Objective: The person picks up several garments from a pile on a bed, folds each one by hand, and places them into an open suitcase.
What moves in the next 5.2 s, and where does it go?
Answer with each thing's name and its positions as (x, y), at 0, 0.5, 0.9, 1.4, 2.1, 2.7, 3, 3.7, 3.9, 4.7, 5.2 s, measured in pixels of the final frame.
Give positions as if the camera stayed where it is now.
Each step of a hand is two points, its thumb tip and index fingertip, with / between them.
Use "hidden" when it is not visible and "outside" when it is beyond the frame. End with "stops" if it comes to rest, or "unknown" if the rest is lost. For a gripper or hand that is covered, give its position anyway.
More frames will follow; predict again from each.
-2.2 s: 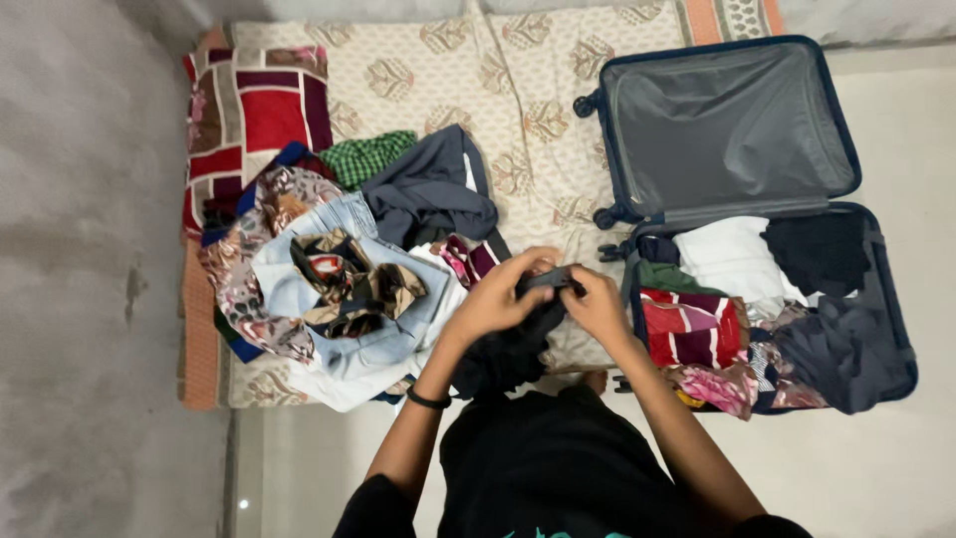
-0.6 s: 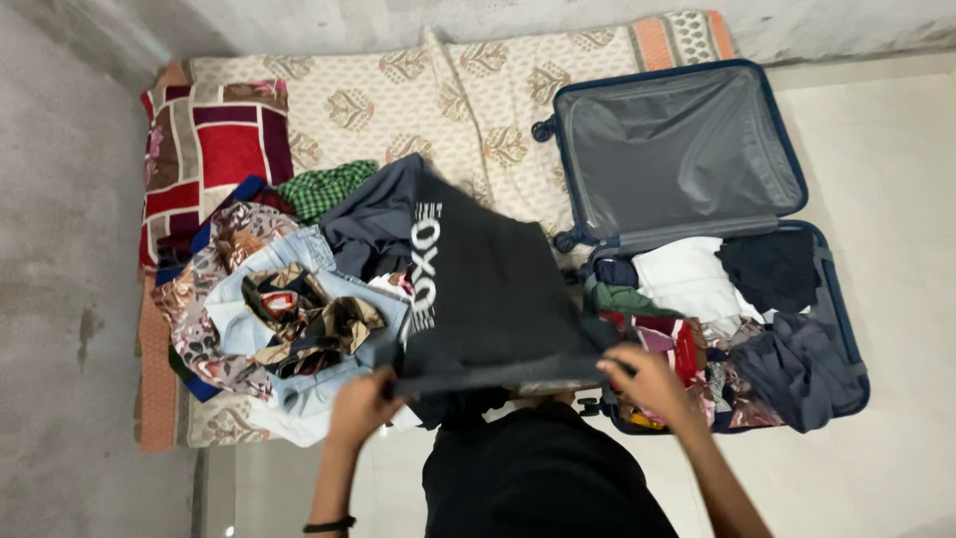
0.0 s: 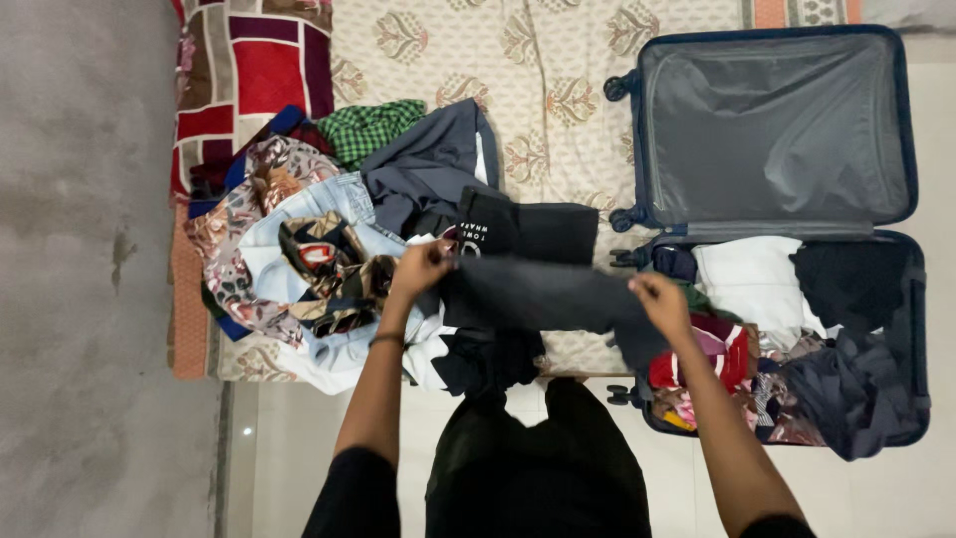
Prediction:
black T-shirt with white lettering: (535, 272) (512, 240) (517, 243) (546, 280) (551, 288) (555, 240) (564, 185) (548, 274) (541, 266) (595, 308) (733, 246)
left hand: (453, 265)/(449, 249) (481, 299)/(469, 308) (447, 294)/(454, 311) (501, 250)/(489, 266) (562, 301)/(567, 258) (538, 202)/(528, 178) (516, 217)/(517, 199) (527, 275)/(519, 265) (512, 275)/(484, 263) (553, 296)/(544, 297) (677, 284)/(671, 277)
right hand: (631, 284)/(635, 278) (562, 303)/(567, 305) (576, 302)/(575, 305) (613, 281)/(614, 278) (578, 291)/(567, 275) (620, 221)/(628, 201) (621, 241)/(615, 218) (600, 304)/(603, 290) (597, 283)/(610, 273) (632, 342)/(635, 338) (796, 289)/(801, 282)

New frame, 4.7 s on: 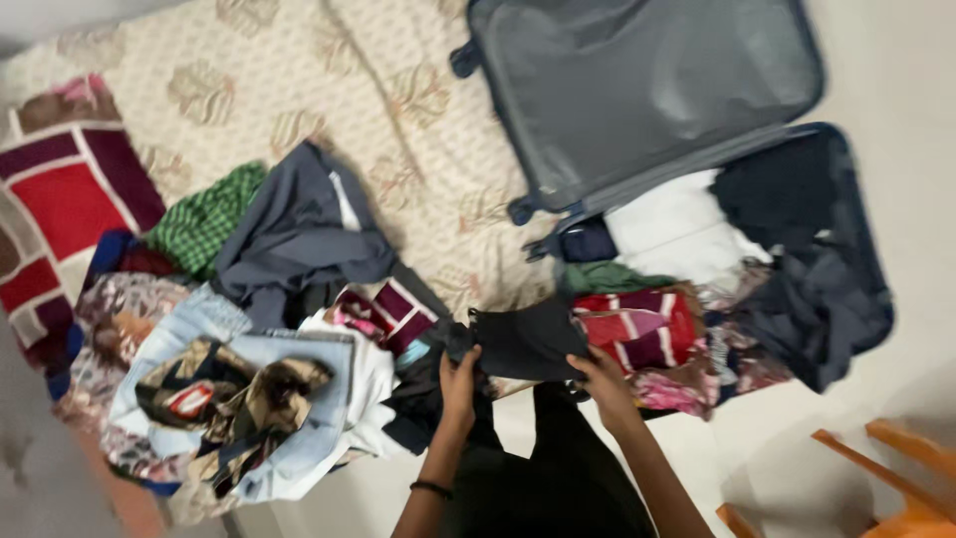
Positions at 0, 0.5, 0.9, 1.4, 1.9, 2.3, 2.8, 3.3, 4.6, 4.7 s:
black T-shirt with white lettering: (523, 341) (650, 226) (620, 229) stops
beige patterned cloth bag: (229, 408) (229, 408) (229, 408) (229, 408) (253, 382) (389, 336) (361, 159) stops
light blue jeans: (232, 403) (232, 403) (232, 403) (232, 403) (232, 403) (232, 403) (236, 376) (333, 398) (442, 416) (433, 417)
left hand: (476, 344)/(469, 342) (599, 282)/(592, 274) (582, 395)/(575, 395) (382, 421)/(376, 415) (251, 414)/(242, 401) (334, 419)/(330, 397) (207, 382)/(188, 364) (430, 448)/(420, 427) (416, 403)/(388, 383) (405, 393)/(361, 373)
right hand: (573, 359)/(576, 348) (720, 253)/(724, 239) (654, 296)/(671, 261) (573, 295)/(580, 274) (427, 437)/(417, 424) (372, 328)/(369, 329) (482, 356)/(488, 345) (386, 364)/(408, 353) (477, 420)/(476, 393) (478, 451)/(468, 402)

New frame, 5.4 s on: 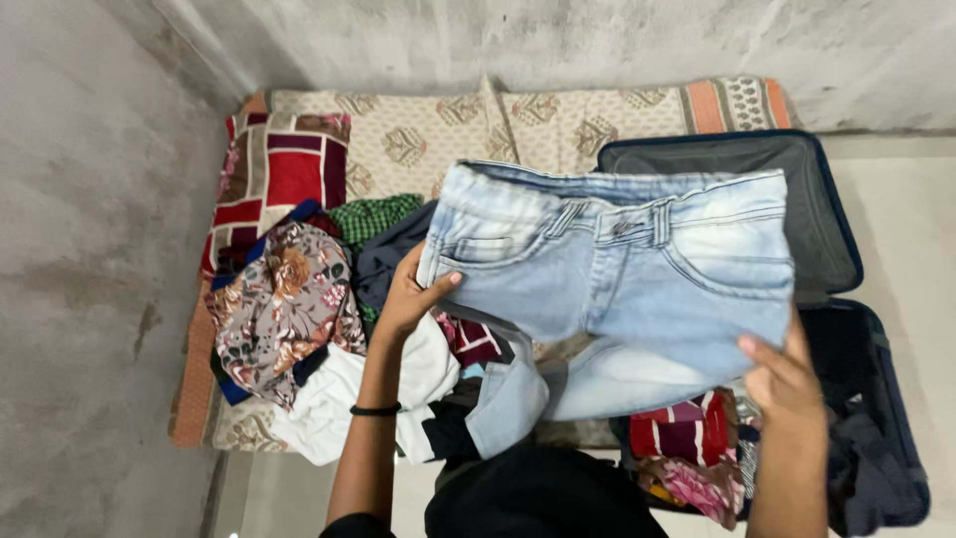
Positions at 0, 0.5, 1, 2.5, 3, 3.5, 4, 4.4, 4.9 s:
light blue jeans: (605, 284) (575, 172) (558, 174) (462, 403) (516, 388) (522, 423) (547, 394) (559, 403) (538, 462)
left hand: (453, 276)/(455, 247) (549, 199)/(525, 147) (523, 115)/(504, 15) (471, 342)/(460, 336) (497, 408)/(501, 409) (508, 410)/(509, 405) (542, 404)/(536, 392) (549, 406)/(540, 388) (486, 479)/(493, 440)
right hand: (742, 350)/(759, 291) (612, 174)/(618, 161) (655, 166)/(653, 95) (462, 396)/(448, 400) (565, 344)/(546, 337) (569, 414)/(558, 411) (596, 427)/(603, 382) (619, 421)/(622, 376) (567, 453)/(558, 458)

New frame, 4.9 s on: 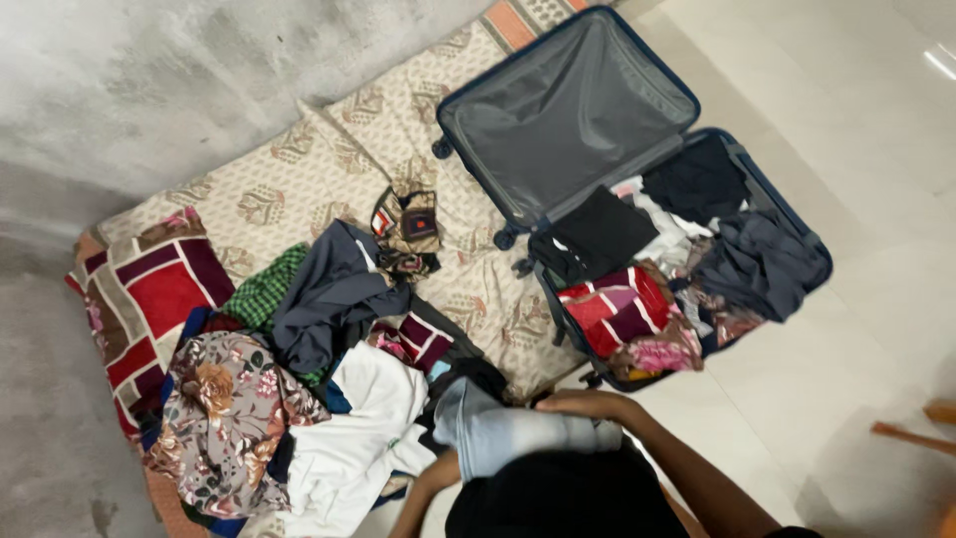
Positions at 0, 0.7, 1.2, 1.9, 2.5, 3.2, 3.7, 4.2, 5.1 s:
light blue jeans: (523, 433) (546, 407) (629, 316) (759, 272) (753, 282) (737, 276) stops
white polo shirt: (356, 441) (356, 441) (356, 441) (356, 441) (356, 441) (356, 441) (357, 435) (359, 435) (312, 394)
left hand: (488, 470)/(483, 431) (517, 402)/(515, 388) (605, 286)/(600, 290) (743, 312)/(718, 267) (709, 323)/(718, 286) (483, 373)/(466, 364) (371, 429)/(332, 415) (366, 439)/(336, 427) (253, 387)/(232, 354)
right hand: (544, 413)/(543, 418) (636, 420)/(603, 401) (695, 311)/(706, 294) (769, 263)/(791, 242) (743, 277)/(760, 256) (552, 349)/(545, 326) (446, 381)/(446, 367) (378, 380)/(384, 383) (359, 392)/(340, 326)

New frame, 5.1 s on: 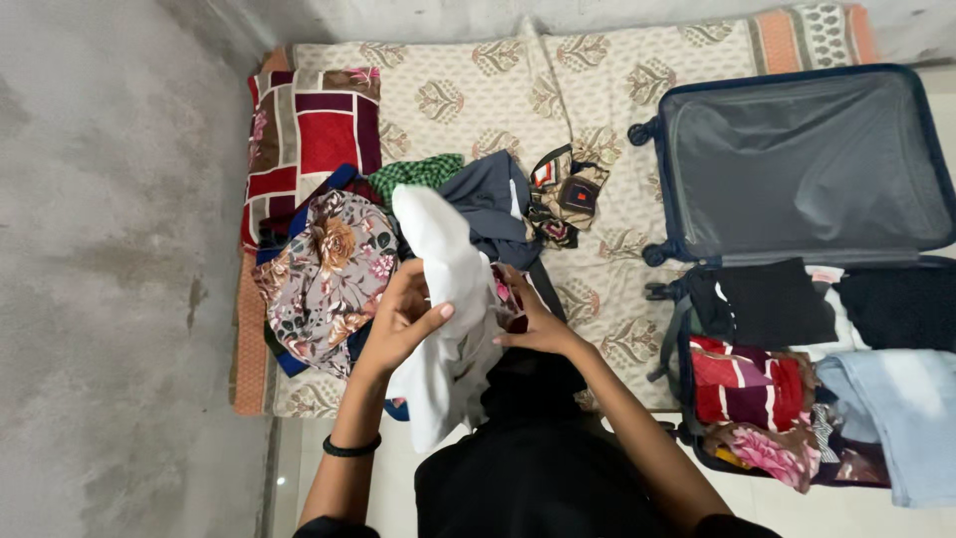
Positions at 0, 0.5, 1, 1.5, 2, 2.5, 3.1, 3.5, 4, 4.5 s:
white polo shirt: (445, 314) (397, 232) (522, 254) (531, 271) (539, 277) (572, 139) (528, 265) (527, 310) (532, 252) (534, 269)
left hand: (450, 311)/(441, 268) (326, 262)/(224, 158) (365, 330)/(358, 308) (521, 360)/(516, 320) (502, 350)/(498, 336) (450, 131)/(430, 100) (450, 384)/(445, 364) (456, 414)/(449, 399) (457, 228)/(444, 206) (475, 319)/(458, 320)
right hand: (496, 339)/(507, 269) (572, 276)/(576, 253) (624, 314)/(622, 289) (602, 352)/(596, 345) (646, 363)/(631, 346) (736, 145)/(733, 125) (642, 388)/(636, 373) (632, 419)/(631, 408) (639, 229)/(645, 211) (581, 323)/(587, 318)

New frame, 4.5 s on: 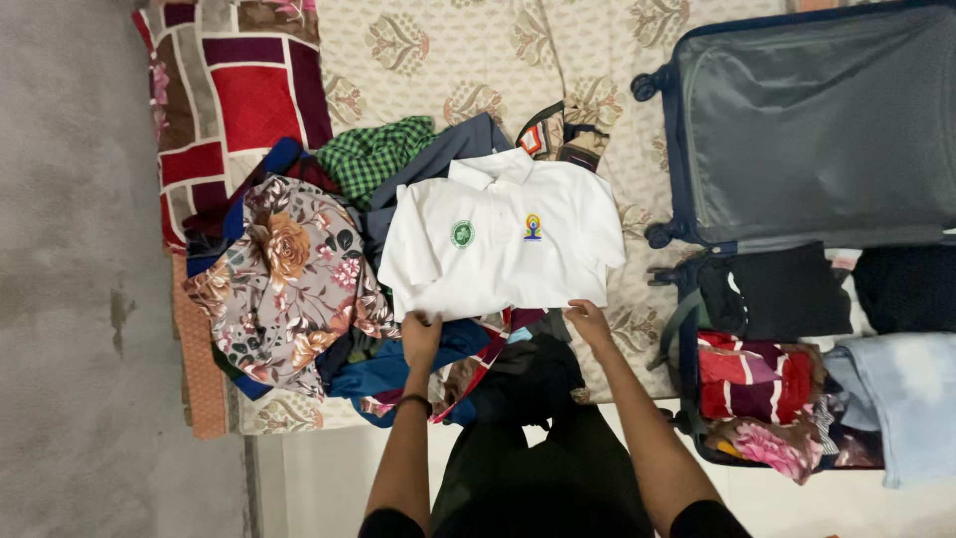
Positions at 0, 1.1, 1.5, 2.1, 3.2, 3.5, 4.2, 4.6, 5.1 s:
white polo shirt: (503, 242) (507, 272) (535, 341) (511, 266) (488, 273) (491, 274) (499, 271) (511, 268) (504, 280)
left hand: (441, 312)/(421, 312) (383, 322)/(382, 327) (372, 299)/(369, 296) (439, 269)/(422, 257) (569, 286)/(553, 266) (570, 290)/(557, 268) (608, 273)/(603, 268) (607, 308)/(602, 283) (484, 336)/(483, 331)
right hand: (561, 308)/(567, 299) (664, 321)/(678, 304) (742, 321)/(756, 299) (632, 276)/(633, 267) (596, 288)/(607, 271) (607, 285)/(612, 280) (637, 277)/(639, 273) (624, 280)/(636, 260) (628, 292)/(646, 281)

